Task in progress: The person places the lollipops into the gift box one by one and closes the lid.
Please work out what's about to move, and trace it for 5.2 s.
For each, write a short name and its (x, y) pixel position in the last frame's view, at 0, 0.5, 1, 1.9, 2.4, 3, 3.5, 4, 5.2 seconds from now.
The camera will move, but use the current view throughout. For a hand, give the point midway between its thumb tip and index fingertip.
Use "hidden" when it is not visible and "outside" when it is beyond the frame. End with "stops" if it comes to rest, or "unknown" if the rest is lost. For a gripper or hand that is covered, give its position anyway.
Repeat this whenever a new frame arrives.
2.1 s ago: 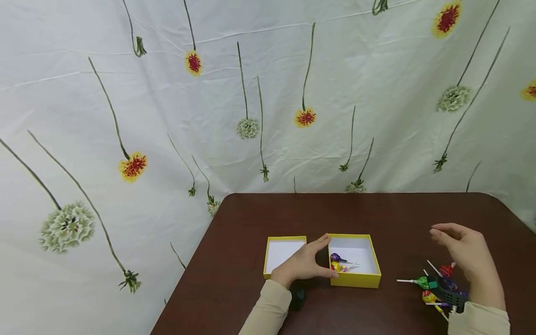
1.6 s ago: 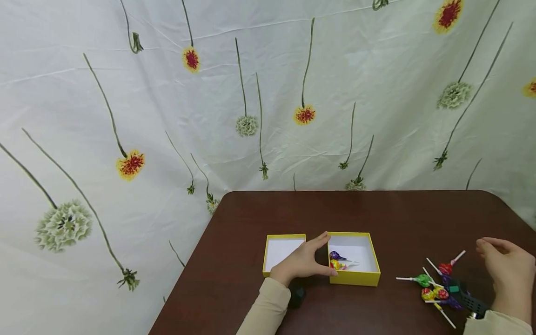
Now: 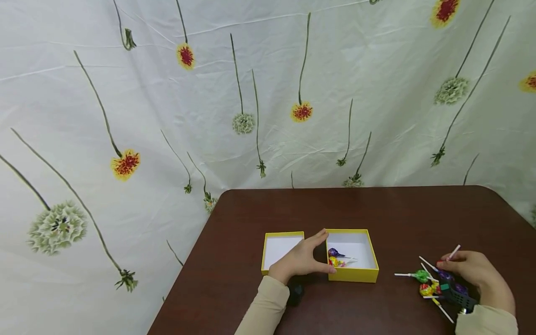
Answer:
red lollipop: (441, 257) (437, 253) (430, 232) (410, 216) (395, 219) (383, 220) (377, 225) (373, 224) (356, 227)

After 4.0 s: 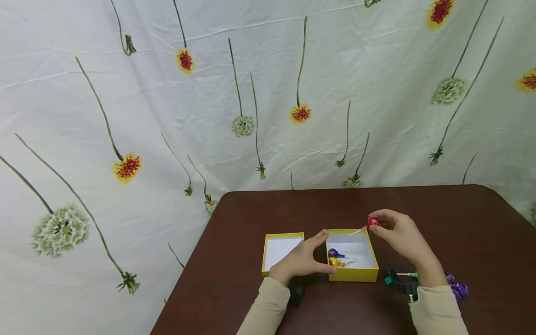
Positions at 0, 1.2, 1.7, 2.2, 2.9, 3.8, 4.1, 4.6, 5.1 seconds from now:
red lollipop: (371, 223) (355, 226) (342, 233) (337, 240) (332, 240) (332, 244) stops
right hand: (358, 222) (341, 226) (331, 233) (325, 239) (322, 240) (322, 238) (327, 228) (343, 219) (369, 229)

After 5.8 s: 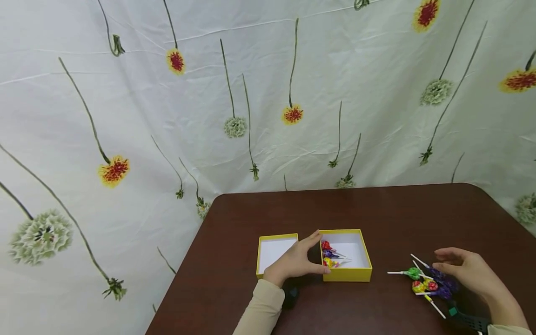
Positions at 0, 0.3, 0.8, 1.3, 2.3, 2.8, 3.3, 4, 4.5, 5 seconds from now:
purple lollipop: (435, 272) (435, 271) (434, 270) (435, 267) (435, 258) (435, 248) (429, 234) (406, 225) (395, 223) (382, 223)
right hand: (419, 256) (420, 265) (424, 271) (423, 268) (424, 256) (424, 245) (413, 231) (394, 224) (379, 221) (370, 223)

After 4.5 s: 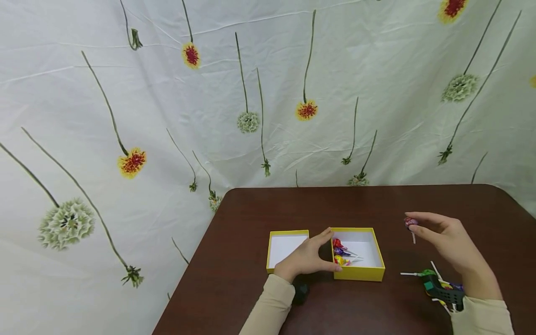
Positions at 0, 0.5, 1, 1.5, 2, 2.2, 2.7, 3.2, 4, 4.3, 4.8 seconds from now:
purple lollipop: (411, 223) (398, 223) (381, 226) (363, 230) (349, 240) (346, 242) (344, 244) (340, 246) (339, 249) stops
right hand: (394, 221) (384, 222) (367, 224) (349, 229) (335, 238) (333, 239) (329, 243) (326, 247) (327, 251) (327, 250) (337, 238)

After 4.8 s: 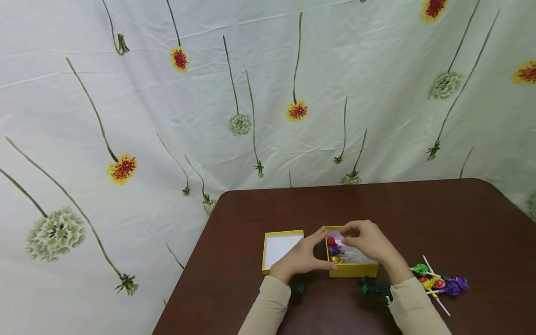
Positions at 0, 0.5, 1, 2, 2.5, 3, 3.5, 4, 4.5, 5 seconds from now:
purple lollipop: (460, 283) (460, 283) (460, 283) (460, 283) (460, 283) (459, 283) (458, 280) (458, 277) (456, 273) (456, 264)
right hand: (330, 236) (349, 231) (378, 229) (437, 258) (436, 274) (441, 280) (443, 278) (444, 276) (443, 270) (445, 260)

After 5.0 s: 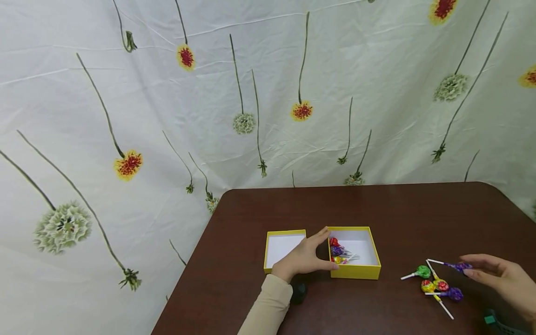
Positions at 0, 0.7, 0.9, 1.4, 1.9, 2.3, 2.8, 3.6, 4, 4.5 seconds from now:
purple lollipop: (461, 267) (450, 259) (449, 256) (442, 247) (432, 241) (423, 236) (414, 232) (391, 225) (375, 226) (358, 236)
right hand: (449, 263) (438, 256) (436, 254) (429, 244) (418, 235) (411, 232) (401, 226) (375, 222) (361, 226) (345, 235)

